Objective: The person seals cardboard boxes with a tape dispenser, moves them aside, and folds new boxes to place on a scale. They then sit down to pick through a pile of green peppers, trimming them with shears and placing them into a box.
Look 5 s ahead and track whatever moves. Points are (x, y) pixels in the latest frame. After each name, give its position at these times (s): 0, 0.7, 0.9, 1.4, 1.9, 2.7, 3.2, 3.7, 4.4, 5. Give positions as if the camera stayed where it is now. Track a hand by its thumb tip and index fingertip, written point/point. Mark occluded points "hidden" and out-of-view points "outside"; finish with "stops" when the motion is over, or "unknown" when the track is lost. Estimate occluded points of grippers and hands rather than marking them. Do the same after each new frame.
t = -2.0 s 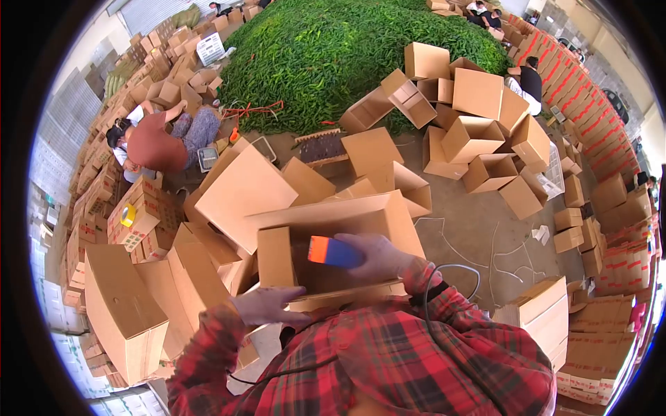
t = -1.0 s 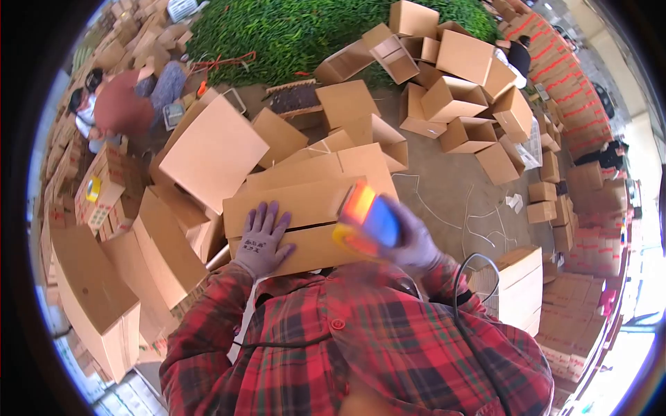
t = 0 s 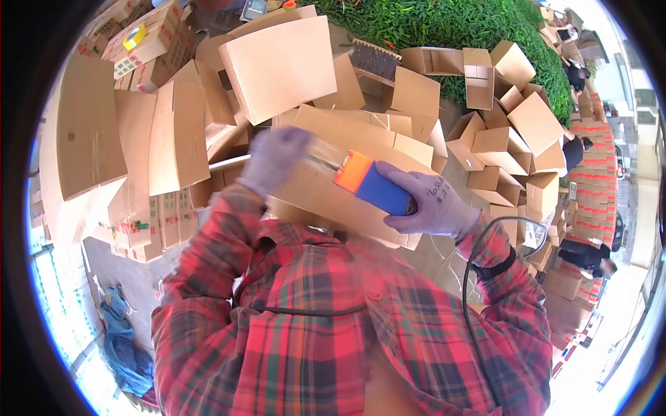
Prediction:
blue and orange tape dispenser: (373, 184) (362, 176) (366, 175) (416, 215) (409, 212) (457, 224) (403, 236) (449, 209) (436, 204) (507, 188)
brown cardboard box: (338, 182) (351, 184) (352, 190) (351, 200) (349, 202) (344, 204) (345, 201) (343, 191) (339, 193) (433, 38)
left hand: (301, 135)/(302, 137) (278, 123)/(277, 108) (335, 131)/(341, 117) (350, 163)/(337, 143) (357, 192)/(350, 144) (355, 193)/(348, 149) (360, 192)/(350, 148) (417, 233)/(432, 202) (298, 190)/(286, 176) (346, 90)/(337, 81)
right hand: (397, 219)/(385, 167) (383, 210)/(369, 163) (387, 212)/(372, 164) (437, 241)/(417, 207) (429, 235)/(407, 206) (466, 241)/(454, 223) (401, 223)/(398, 218) (446, 208)/(456, 201) (429, 208)/(448, 204) (514, 189)/(523, 189)

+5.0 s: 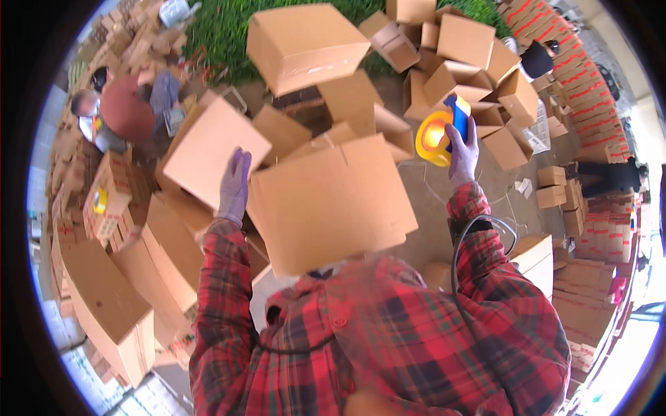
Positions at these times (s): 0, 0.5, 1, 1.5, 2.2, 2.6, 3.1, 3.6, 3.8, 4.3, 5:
blue and orange tape dispenser: (445, 131) (410, 188) (419, 192) (332, 230) (293, 284) (307, 288) (383, 267) (323, 215) (381, 177) (370, 249) (324, 226)
brown cardboard box: (306, 48) (288, 66) stops
brown cardboard box: (331, 203) (328, 196) (335, 190) (320, 201) (331, 243) (306, 212) (309, 224) (318, 239) (310, 226) (317, 229) (305, 243)
left hand: (245, 162)/(241, 156) (278, 232)/(268, 234) (249, 220)/(260, 222) (220, 223)/(224, 213) (255, 237)/(259, 230) (216, 226)/(207, 222) (280, 251)/(245, 226) (300, 283)/(286, 259) (291, 245)/(275, 222) (293, 213)/(289, 184) (293, 240)/(286, 224)
right hand: (449, 127)/(465, 118) (422, 183)/(419, 177) (433, 188)/(423, 184) (366, 244)/(328, 206) (314, 305)/(288, 273) (333, 308)/(309, 266) (418, 293)/(396, 240) (349, 232)/(335, 191) (397, 212)/(391, 157) (394, 273)/(373, 231) (357, 242)/(321, 208)

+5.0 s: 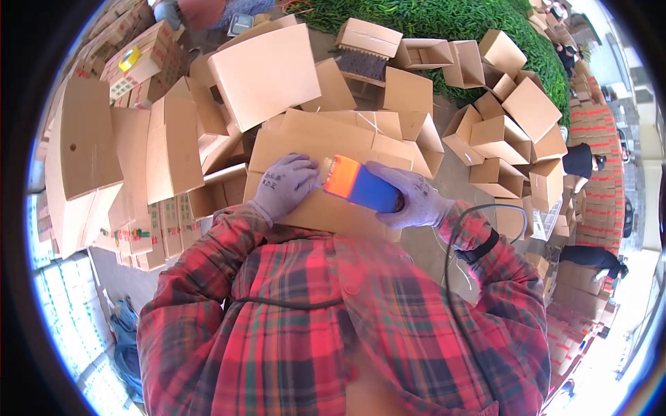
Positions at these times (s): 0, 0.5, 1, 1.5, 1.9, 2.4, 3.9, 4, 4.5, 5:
blue and orange tape dispenser: (361, 185) (338, 183) (318, 175) (328, 180) (412, 202) (434, 211) (418, 265) (434, 280) (463, 272) (404, 204)
brown cardboard box: (328, 192) (329, 188) (339, 191) (332, 190) (336, 192) (330, 193) (333, 176) (327, 149) (410, 46) (389, 80)
brown cardboard box: (338, 137) (338, 137) (338, 137) (338, 137) (338, 137) (338, 137) (338, 137) (338, 137) (338, 137) (331, 181)
left hand: (316, 183)/(316, 166) (277, 152)/(282, 155) (262, 170)/(262, 169) (278, 154)/(276, 132) (340, 168)/(337, 128) (377, 208)/(371, 148) (268, 164)/(262, 165) (270, 135)/(272, 140) (285, 105)/(289, 106) (275, 187)/(259, 187)
right hand: (383, 218)/(370, 166) (368, 215)/(343, 165) (341, 200)/(319, 160) (357, 205)/(335, 171) (434, 227)/(412, 194) (452, 238)/(434, 206) (420, 257)/(417, 242) (431, 270)/(427, 253) (466, 264)/(471, 255) (419, 207)/(415, 202)

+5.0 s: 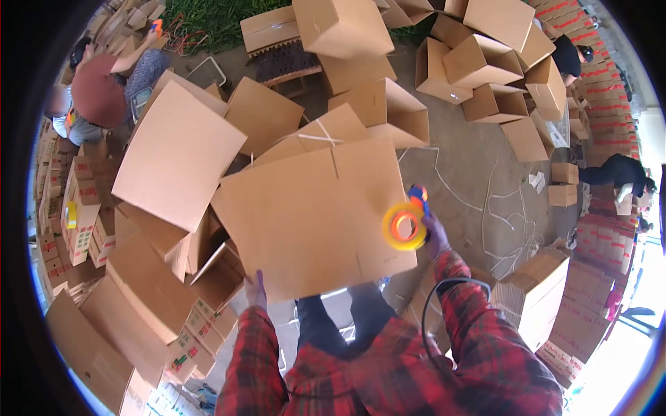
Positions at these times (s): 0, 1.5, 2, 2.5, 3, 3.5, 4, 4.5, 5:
blue and orange tape dispenser: (407, 220) (510, 197) (457, 202) (460, 264) (506, 250) (384, 298) (484, 280) (425, 343) (383, 357)
brown cardboard box: (315, 218) (327, 227) (305, 222) (293, 249) (317, 246) (322, 268) (316, 253) (324, 251) (325, 255)
left hand: (258, 270)/(246, 272) (176, 340)/(154, 308) (156, 280)/(134, 262) (156, 317)/(132, 277) (248, 322)/(198, 280) (286, 347)/(259, 308) (294, 352)/(278, 323) (299, 313)/(279, 268) (309, 332)/(297, 306)
right hand: (426, 219)/(419, 209) (552, 196)/(517, 176) (495, 193)/(469, 179) (497, 261)/(466, 239) (523, 269)/(527, 240) (402, 331)/(403, 273) (481, 331)/(502, 250) (442, 366)/(434, 323) (427, 370)/(386, 339)

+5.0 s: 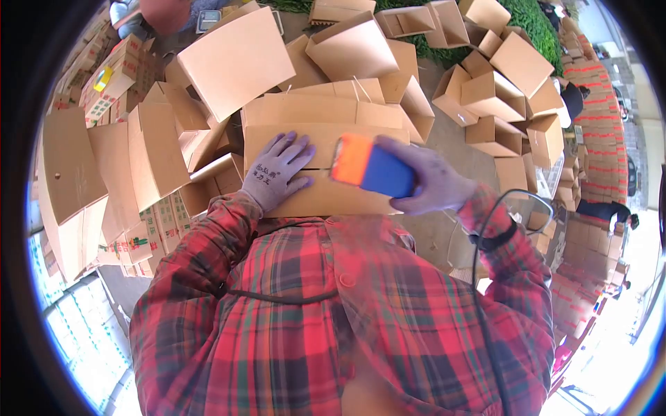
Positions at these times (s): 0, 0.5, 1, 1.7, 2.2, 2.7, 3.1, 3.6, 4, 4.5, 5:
blue and orange tape dispenser: (373, 166) (354, 158) (320, 157) (324, 157) (413, 167) (421, 165) (445, 166) (406, 210) (438, 149) (409, 190) (406, 185)
brown cardboard box: (323, 170) (328, 179) (330, 165) (338, 176) (344, 181) (334, 186) (328, 184) (336, 179) (334, 172) (344, 124) (320, 19)
left hand: (307, 178)/(311, 149) (308, 149)/(324, 160) (204, 161)/(212, 168) (285, 120)/(285, 105) (318, 147)/(297, 123) (316, 153)/(295, 122) (320, 151)/(300, 122) (317, 153)/(296, 122) (276, 165)/(269, 169) (242, 113)/(252, 120) (255, 151)/(255, 156)
right hand: (399, 202)/(382, 141) (380, 190)/(355, 137) (355, 177)/(321, 139) (357, 181)/(322, 145) (441, 188)/(409, 159) (449, 183)/(420, 157) (463, 184)/(448, 166) (401, 194)/(396, 191) (426, 153)/(451, 145) (413, 177)/(426, 173) (419, 182)/(425, 180)

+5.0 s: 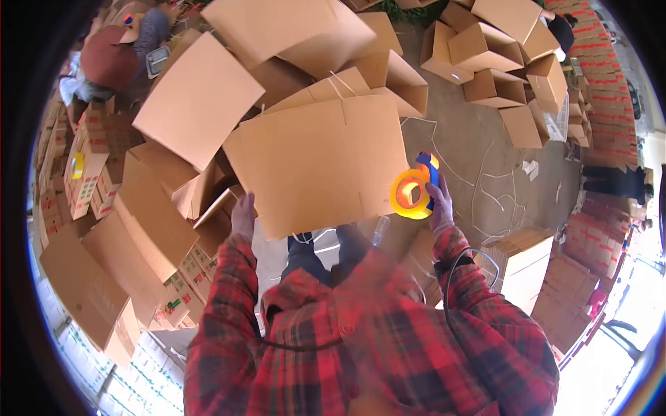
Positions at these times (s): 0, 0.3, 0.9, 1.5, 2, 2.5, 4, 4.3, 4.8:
blue and orange tape dispenser: (417, 188) (409, 153) (436, 170) (268, 261) (251, 254) (307, 277) (370, 186) (378, 197) (303, 165)
brown cardboard box: (268, 23) (242, 11) stops
brown cardboard box: (317, 164) (323, 158) (297, 145) (287, 202) (303, 191) (289, 163) (306, 167) (292, 175) (286, 183)
left hand: (249, 194)/(252, 197) (272, 197)/(251, 203) (191, 231)/(201, 213) (136, 223)/(132, 193) (212, 181)/(213, 158) (182, 193)/(182, 189) (272, 126)/(274, 77) (279, 190)/(269, 154) (272, 182)/(257, 153)
right hand: (430, 186)/(436, 175) (426, 148)/(417, 144) (444, 204)/(453, 142) (299, 279)/(261, 246) (279, 276)/(243, 239) (338, 297)/(307, 254) (383, 227)/(386, 170) (387, 238)/(387, 177) (343, 185)/(297, 137)

